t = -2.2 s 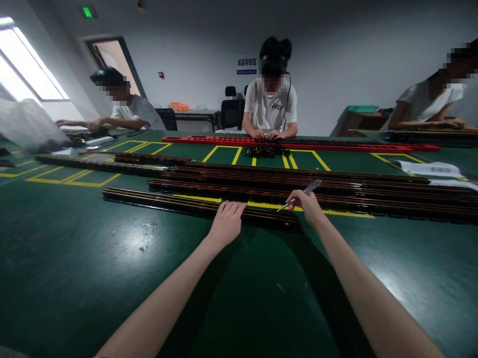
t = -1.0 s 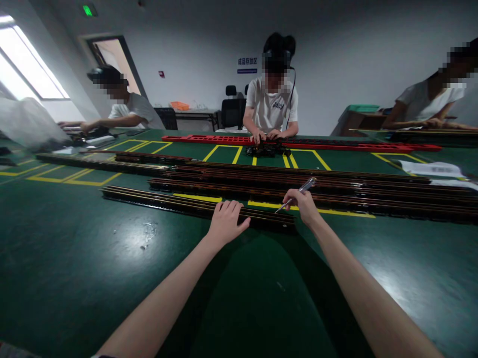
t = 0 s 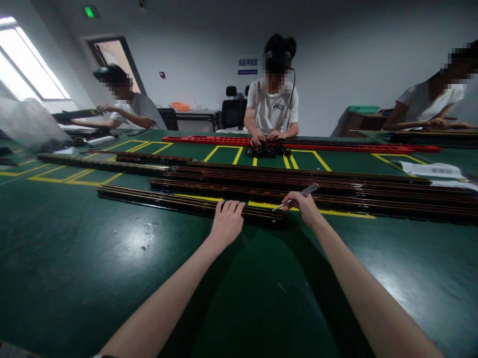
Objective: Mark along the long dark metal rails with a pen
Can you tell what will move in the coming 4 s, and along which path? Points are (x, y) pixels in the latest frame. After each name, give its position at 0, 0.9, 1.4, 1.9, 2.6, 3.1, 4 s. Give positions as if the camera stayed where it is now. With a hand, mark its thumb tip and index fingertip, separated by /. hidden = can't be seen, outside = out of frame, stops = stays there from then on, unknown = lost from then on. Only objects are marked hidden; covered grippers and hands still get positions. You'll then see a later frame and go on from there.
silver-grey pen: (297, 197) (302, 197) (305, 197) (310, 201) (324, 214) (269, 235) (230, 271)
bundle of dark rails with gold edges: (194, 205) (193, 205) (193, 205) (193, 205) (186, 216) (171, 229) (115, 260)
left hand: (238, 214)/(246, 205) (238, 213)/(244, 206) (237, 213)/(243, 206) (238, 213)/(244, 205) (250, 223)/(242, 211) (248, 231)/(241, 216) (198, 254)/(201, 236)
right hand: (286, 196)/(284, 203) (294, 196)/(291, 203) (295, 195)/(292, 203) (298, 198)/(297, 204) (311, 205)/(303, 209) (264, 231)/(259, 226) (216, 270)/(217, 264)

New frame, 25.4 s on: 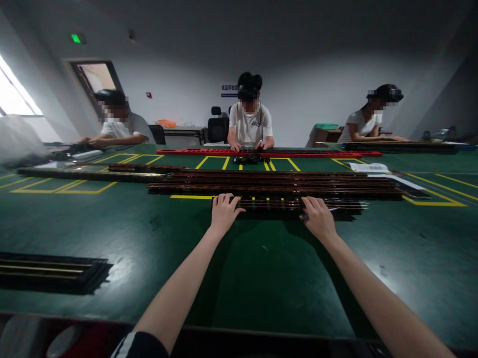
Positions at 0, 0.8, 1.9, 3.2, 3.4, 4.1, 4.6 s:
silver-grey pen: (320, 212) (321, 215) (318, 214) (281, 190) (254, 185) (247, 198) (241, 201)
left hand: (243, 208)/(239, 201) (244, 208)/(244, 204) (243, 206)/(237, 200) (215, 198)/(222, 201) (215, 198)/(221, 202) (212, 198)/(219, 202) (211, 198)/(219, 202)
right hand: (306, 209)/(300, 198) (312, 215)/(303, 206) (308, 214)/(301, 204) (278, 175)/(273, 188) (247, 174)/(240, 184) (233, 195)/(236, 201) (225, 201)/(229, 204)

